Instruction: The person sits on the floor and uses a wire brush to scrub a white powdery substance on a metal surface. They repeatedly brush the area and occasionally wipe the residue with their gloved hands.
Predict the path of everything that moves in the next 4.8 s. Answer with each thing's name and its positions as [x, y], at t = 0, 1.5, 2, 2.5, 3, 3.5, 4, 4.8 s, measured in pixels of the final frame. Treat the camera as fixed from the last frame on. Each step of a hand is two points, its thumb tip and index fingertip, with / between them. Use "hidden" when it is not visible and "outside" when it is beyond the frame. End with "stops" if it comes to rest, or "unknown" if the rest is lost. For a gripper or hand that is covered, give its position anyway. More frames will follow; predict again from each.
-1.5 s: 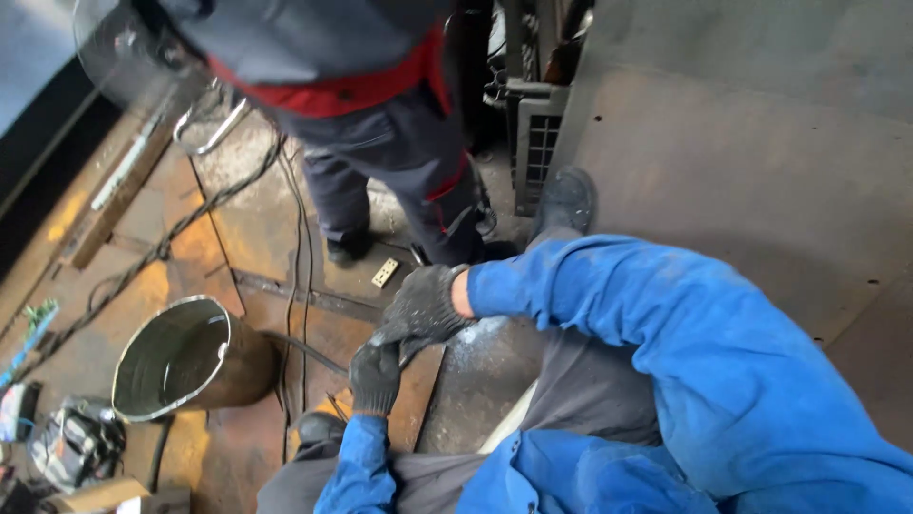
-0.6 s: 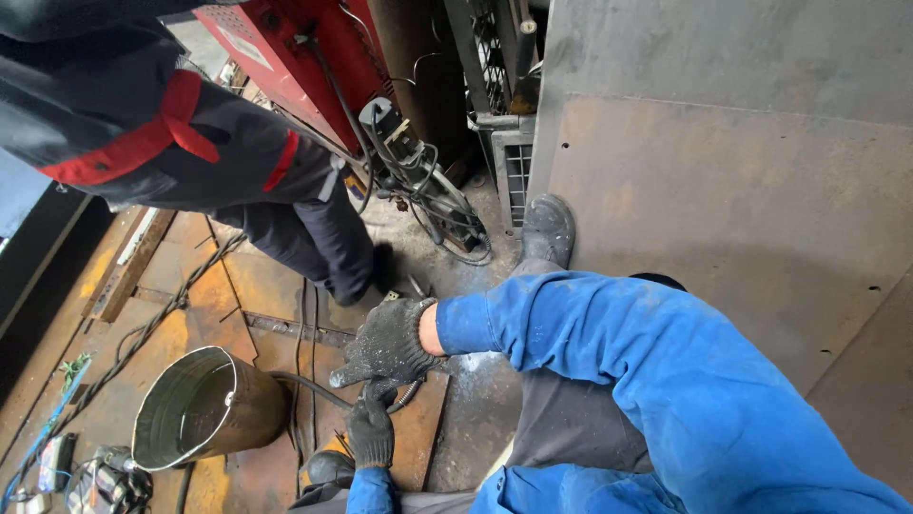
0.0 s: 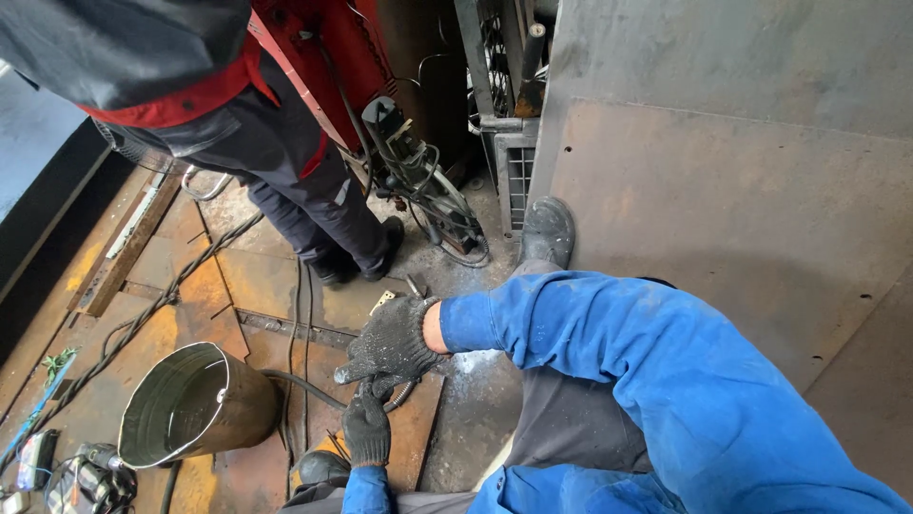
left hand: [368, 390]/[376, 388] [371, 388]/[374, 384] [372, 386]/[378, 386] [370, 384]/[376, 387] [368, 382]/[376, 384] [373, 383]/[380, 386] [374, 386]/[382, 381] [374, 383]/[379, 367]
right hand: [377, 400]/[343, 381] [380, 397]/[345, 384] [384, 393]/[350, 384] [385, 388]/[348, 382] [384, 389]/[350, 381] [384, 394]/[351, 381] [395, 405]/[369, 383] [404, 401]/[363, 368]

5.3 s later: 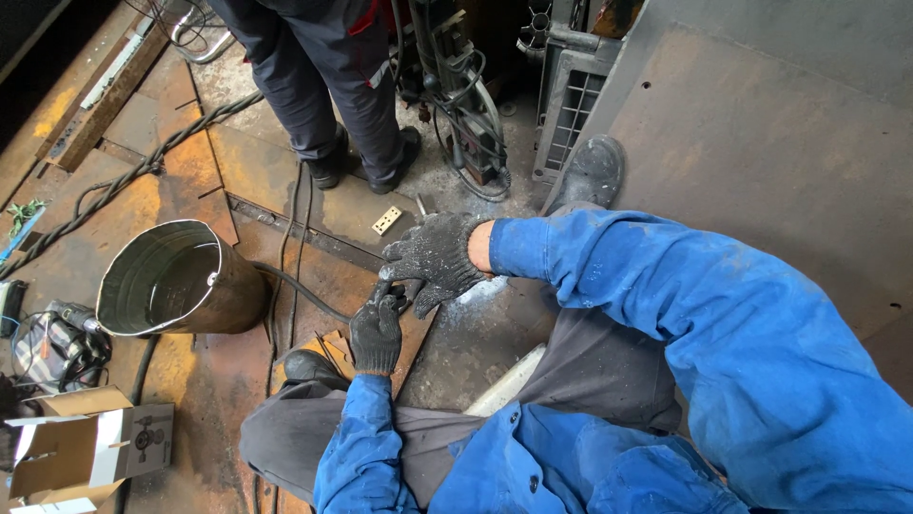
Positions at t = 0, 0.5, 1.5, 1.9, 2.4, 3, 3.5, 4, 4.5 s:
left hand: [387, 297]/[391, 278] [388, 295]/[392, 279] [389, 294]/[389, 274] [390, 295]/[394, 277] [383, 291]/[389, 274] [380, 283]/[361, 276] [363, 296]/[358, 281] [362, 292]/[360, 276] [351, 299]/[362, 274]
right hand: [425, 318]/[382, 276] [422, 315]/[385, 274] [434, 309]/[404, 281] [436, 308]/[410, 278] [433, 304]/[388, 266] [414, 311]/[388, 193] [461, 273]/[440, 229] [470, 283]/[456, 256] [449, 306]/[434, 295]

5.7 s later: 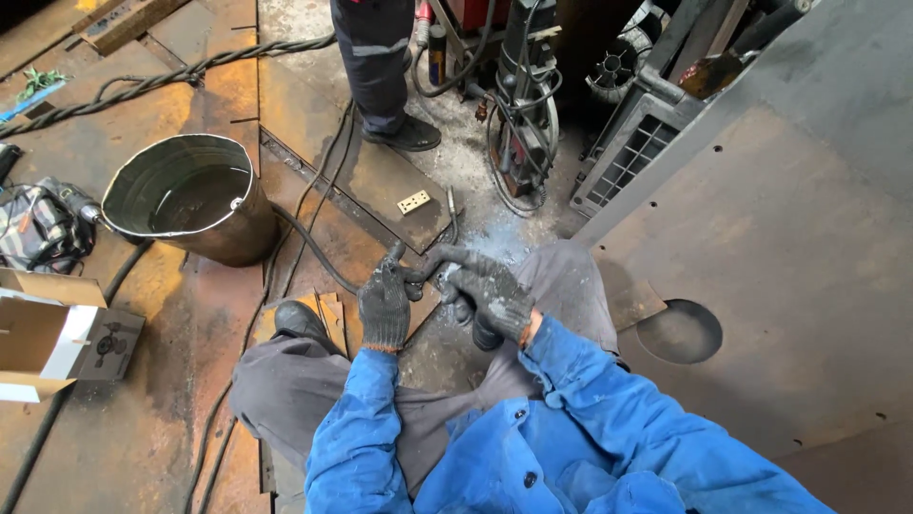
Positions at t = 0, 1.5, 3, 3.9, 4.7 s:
left hand: [390, 263]/[398, 246] [392, 264]/[402, 245] [397, 262]/[405, 244] [412, 265]/[381, 233] [399, 269]/[403, 250]
right hand: [452, 272]/[438, 255] [435, 313]/[417, 292] [433, 312]/[419, 292] [432, 318]/[428, 267] [461, 266]/[440, 216]

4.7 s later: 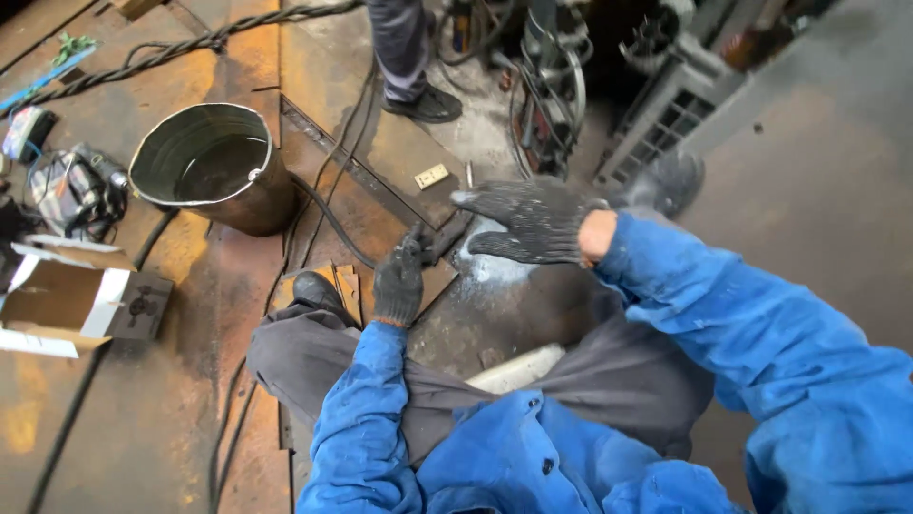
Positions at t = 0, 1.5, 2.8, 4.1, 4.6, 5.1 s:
left hand: [415, 248]/[420, 229] [430, 255]/[428, 221] [435, 243]/[444, 219] [440, 247]/[443, 222] stops
right hand: [479, 248]/[459, 195] [488, 293]/[436, 213] [465, 261]/[440, 187] [467, 256]/[437, 194] [481, 278]/[451, 213] [475, 273]/[443, 198]

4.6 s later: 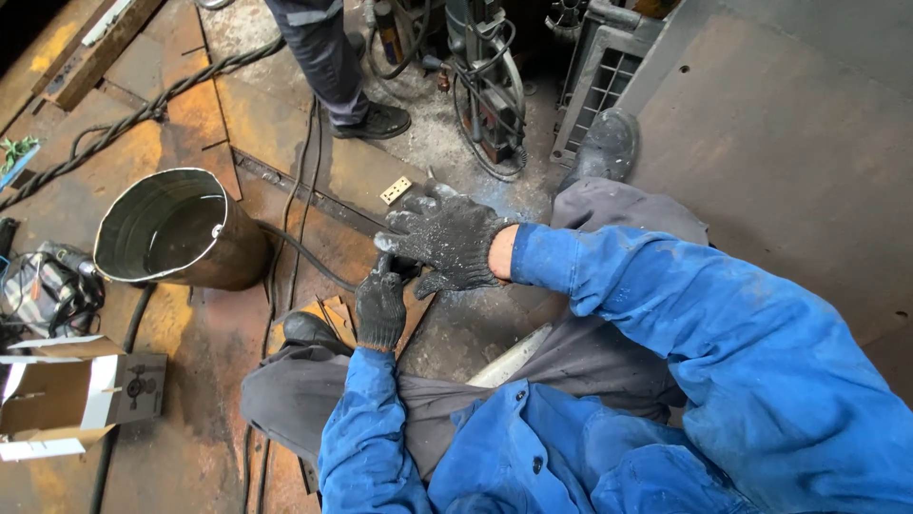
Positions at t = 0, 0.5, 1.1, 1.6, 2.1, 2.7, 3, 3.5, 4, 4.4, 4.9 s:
left hand: [395, 272]/[393, 247] [398, 269]/[394, 245] [437, 270]/[385, 226] [435, 278]/[420, 263] [428, 280]/[415, 278] [419, 276]/[410, 277] [416, 275]/[408, 278] [413, 275]/[406, 274] [411, 277]/[408, 272] [411, 278]/[406, 279] [410, 274]/[411, 272]
right hand: [429, 298]/[385, 243] [422, 295]/[372, 231] [427, 287]/[377, 229] [419, 299]/[380, 228] [430, 284]/[382, 248] [440, 296]/[379, 254] stops

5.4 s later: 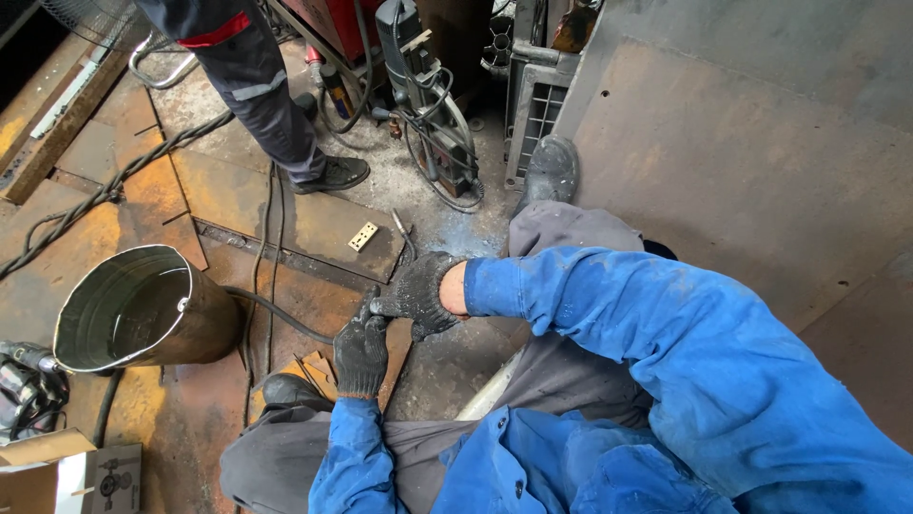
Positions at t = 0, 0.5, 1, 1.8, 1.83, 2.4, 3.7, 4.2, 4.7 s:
left hand: [375, 316]/[374, 293] [358, 314]/[363, 310] [370, 313]/[371, 312] [377, 315]/[375, 291] [376, 315]/[374, 290] [357, 309]/[359, 290] [367, 309]/[367, 305] stops
right hand: [411, 328]/[377, 309] [420, 339]/[359, 295] [418, 337]/[359, 301] [421, 340]/[367, 311] [422, 340]/[369, 311] [421, 336]/[376, 310] [411, 336]/[355, 297] [413, 333]/[359, 298] [414, 333]/[361, 302]

